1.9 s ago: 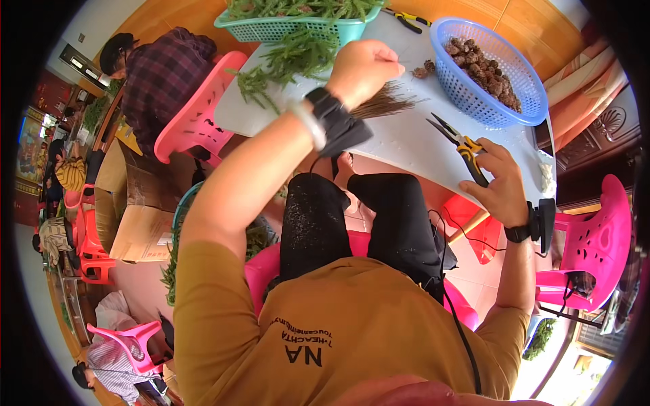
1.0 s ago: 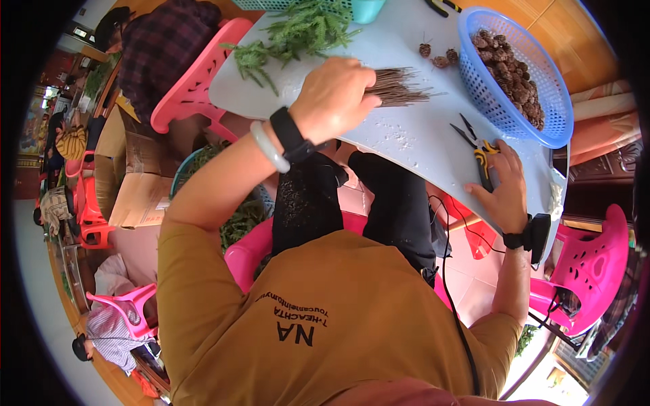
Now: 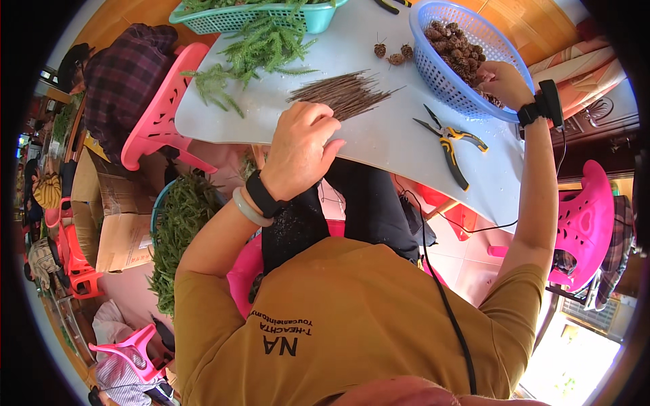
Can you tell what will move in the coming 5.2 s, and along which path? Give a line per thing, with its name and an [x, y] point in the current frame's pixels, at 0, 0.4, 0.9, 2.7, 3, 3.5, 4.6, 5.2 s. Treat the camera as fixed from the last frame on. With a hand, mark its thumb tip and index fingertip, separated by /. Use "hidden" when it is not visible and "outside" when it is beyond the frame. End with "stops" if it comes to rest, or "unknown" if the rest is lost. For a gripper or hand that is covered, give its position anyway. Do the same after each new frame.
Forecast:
small brown pine cone: hidden [500, 79] [486, 111] [345, 174] [337, 155] [315, 158] [315, 150] [312, 157]
thin brown wire: hidden hidden hidden hidden hidden [334, 97] [346, 80] [337, 131]
left hand: [336, 141]/[336, 130] [348, 149]/[346, 138] [435, 161]/[434, 130] [345, 187]/[351, 165] [334, 165]/[340, 143] [311, 170]/[316, 141] [312, 162]/[316, 134] [307, 172]/[310, 138]
right hand: [482, 86]/[482, 78] [496, 73]/[495, 69] [488, 131]/[506, 107] [360, 105]/[360, 101] [360, 104]/[360, 100] [358, 119]/[350, 110] [360, 82]/[360, 77] [348, 146]/[344, 139]

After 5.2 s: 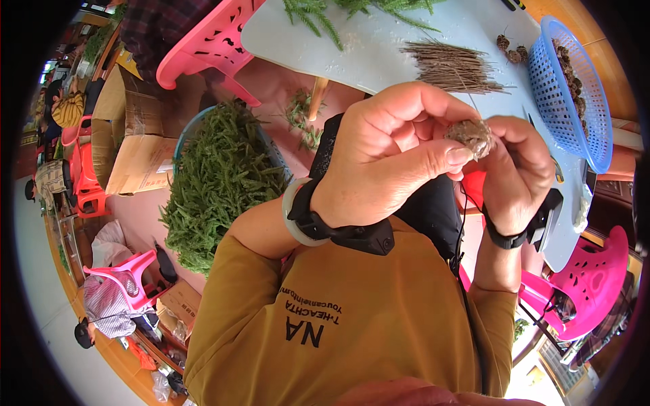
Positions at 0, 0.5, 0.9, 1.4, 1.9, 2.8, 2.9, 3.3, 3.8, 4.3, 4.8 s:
small brown pine cone: [469, 138] [476, 166] [473, 174] [456, 185] [458, 170] [454, 155] [456, 153] [462, 160] [464, 148] [469, 164] [480, 172]
thin brown wire: [476, 113] [486, 140] [486, 148] [475, 164] [474, 187] [470, 175] [470, 175] [465, 179] [465, 182] [464, 198] [472, 198]
left hand: [460, 154]/[471, 114] [466, 185]/[481, 130] [459, 198]/[481, 131] [447, 201]/[475, 141] [452, 189]/[466, 134] [448, 170]/[457, 126] [445, 165]/[456, 124] [439, 153]/[460, 146] [440, 158]/[466, 150] [441, 172]/[471, 173] [448, 188]/[483, 173]
right hand: [482, 135]/[483, 126] [490, 184]/[498, 170] [477, 191]/[484, 181] [460, 200]/[466, 189] [479, 200]/[478, 189] [458, 203]/[474, 184] [460, 201]/[467, 183] [456, 197]/[462, 187] [454, 203]/[464, 193] [455, 218]/[464, 210] [456, 210]/[467, 212]

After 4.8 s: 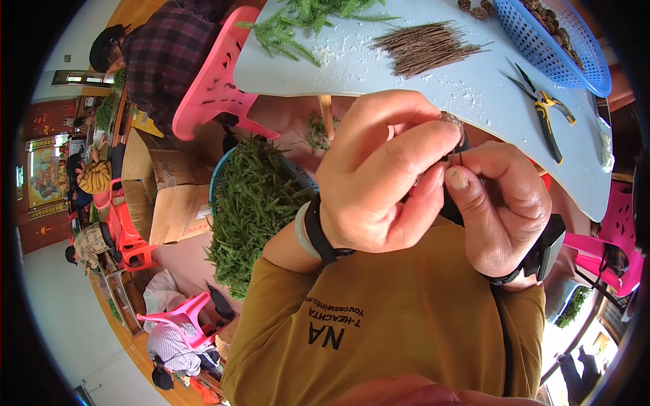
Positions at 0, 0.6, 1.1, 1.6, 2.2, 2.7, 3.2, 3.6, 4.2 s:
small brown pine cone: [453, 128] [444, 133] hidden hidden hidden hidden [459, 150] [464, 151] [444, 131]
thin brown wire: [460, 158] [446, 169] [455, 173] [465, 179] hidden hidden [445, 133] [449, 138] [449, 125]
left hand: [433, 155]/[447, 126] [428, 143]/[438, 127] [426, 141]/[442, 122] [443, 158]/[451, 142] [444, 161]/[446, 146] [449, 160]/[447, 148] [448, 157]/[448, 158] [451, 161]/[459, 165] [436, 157]/[430, 135]
right hand: [449, 175]/[459, 173] [445, 189]/[454, 174] [464, 186]/[467, 177] [468, 197]/[471, 200] [471, 196]/[470, 188] [470, 143]/[467, 115] [426, 84]/[441, 83] [433, 112]/[448, 101] [420, 77]/[431, 95]

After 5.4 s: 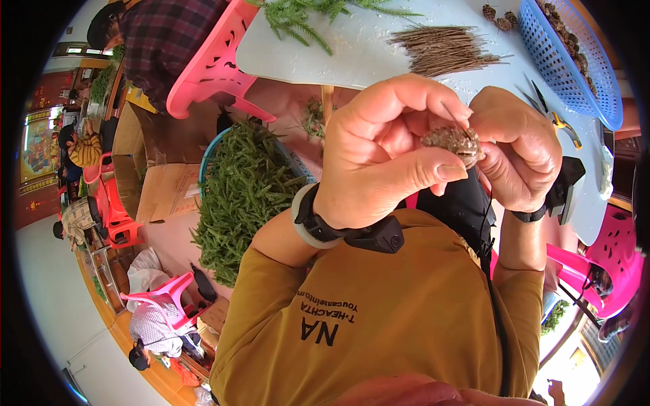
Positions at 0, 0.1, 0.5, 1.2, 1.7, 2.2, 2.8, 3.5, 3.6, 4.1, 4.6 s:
yellow and black needle-nose pliers: [555, 120] [555, 120] [555, 120] [555, 120] [555, 120] [555, 120] [555, 120] [555, 120] [555, 120] [557, 129] [559, 159]
small brown pine cone: [453, 145] [456, 150] [448, 138] [447, 137] [463, 172] [468, 155] [455, 146] [476, 186] [478, 191] [496, 172] [480, 173]
thin brown wire: [457, 122] [463, 125] [463, 144] [473, 156] [477, 154] [483, 152] hidden hidden hidden [505, 150] [470, 195]
left hand: [457, 167]/[458, 107] [459, 168]/[463, 114] [453, 160]/[451, 109] [450, 150]/[453, 118] [461, 182]/[473, 154] [468, 164]/[479, 137] [466, 158]/[474, 143] [473, 178]/[481, 170] [476, 173]/[482, 170] [488, 158]/[500, 161] [475, 150]/[490, 170]
right hand: [464, 148]/[472, 139] [466, 153]/[473, 145] [463, 150]/[468, 154] [482, 170]/[494, 172] [493, 163]/[481, 139] [491, 134]/[493, 134] [475, 156]/[482, 152] [488, 190]/[502, 183] [494, 186]/[511, 175] [544, 149]/[561, 129] [557, 179]/[555, 158]

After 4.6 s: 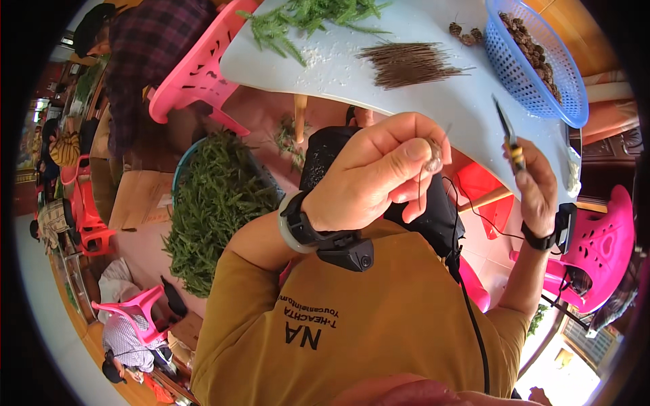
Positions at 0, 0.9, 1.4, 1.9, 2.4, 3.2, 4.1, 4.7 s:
yellow and black needle-nose pliers: [514, 148] [478, 167] [477, 152] [485, 166] [482, 161] [465, 148] [467, 155] [456, 148]
small brown pine cone: [431, 156] [420, 147] [409, 124] [410, 124] [412, 120] [384, 109] [389, 116] [379, 126]
thin brown wire: [422, 177] [411, 159] [417, 136] [421, 114] [444, 116] [432, 97] [439, 103] [418, 92]
left hand: [422, 133]/[441, 156] [407, 120]/[439, 141] [400, 108]/[426, 118] [400, 107]/[422, 124] [396, 109]/[422, 114] [366, 113]/[400, 95] [406, 139]/[401, 98] [404, 134]/[380, 100]
right hand: [516, 172]/[514, 154] [485, 210]/[483, 174] [476, 180]/[496, 163] [481, 200]/[503, 175] [472, 198]/[495, 175] [473, 201]/[479, 163] [471, 205]/[482, 172] [467, 193]/[471, 163]

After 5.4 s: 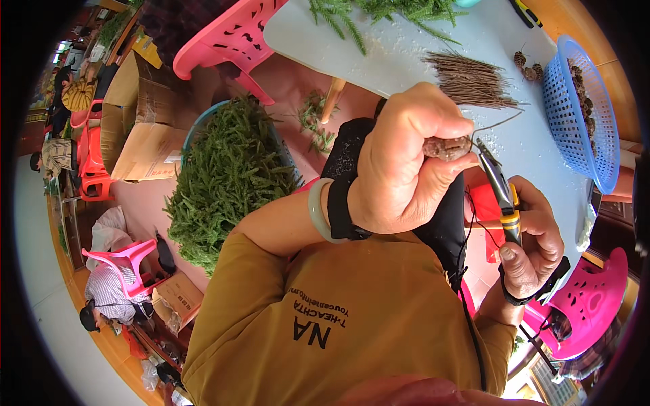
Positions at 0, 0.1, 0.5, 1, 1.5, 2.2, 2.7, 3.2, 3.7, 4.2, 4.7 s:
yellow and black needle-nose pliers: [506, 203] [505, 203] [508, 201] [510, 191] [528, 184] [527, 177] [518, 186] stops
small brown pine cone: [448, 147] [451, 151] [459, 148] [466, 137] [458, 140] [451, 117] [463, 126] [462, 132] [454, 124] [469, 133] [475, 135]
thin brown wire: [493, 125] [495, 130] [499, 128] [495, 125] [493, 143] [488, 116] [503, 129] [501, 126] [493, 114] [501, 128] [500, 126]
left hand: [470, 164]/[454, 119] [469, 167]/[457, 122] [468, 157]/[470, 120] [467, 137]/[473, 112] [482, 158]/[471, 143] [480, 143]/[477, 124] [469, 154]/[469, 100] [461, 148]/[472, 105] [459, 143]/[472, 98] [478, 148]/[483, 112] [484, 143]/[481, 116]
right hand: [501, 261]/[512, 222] [501, 261]/[512, 222] [501, 260]/[514, 222] [495, 240]/[518, 214] [516, 216]/[541, 198] [514, 220]/[535, 195] [508, 232]/[526, 205] [503, 232]/[523, 205] [509, 239]/[524, 205] stops

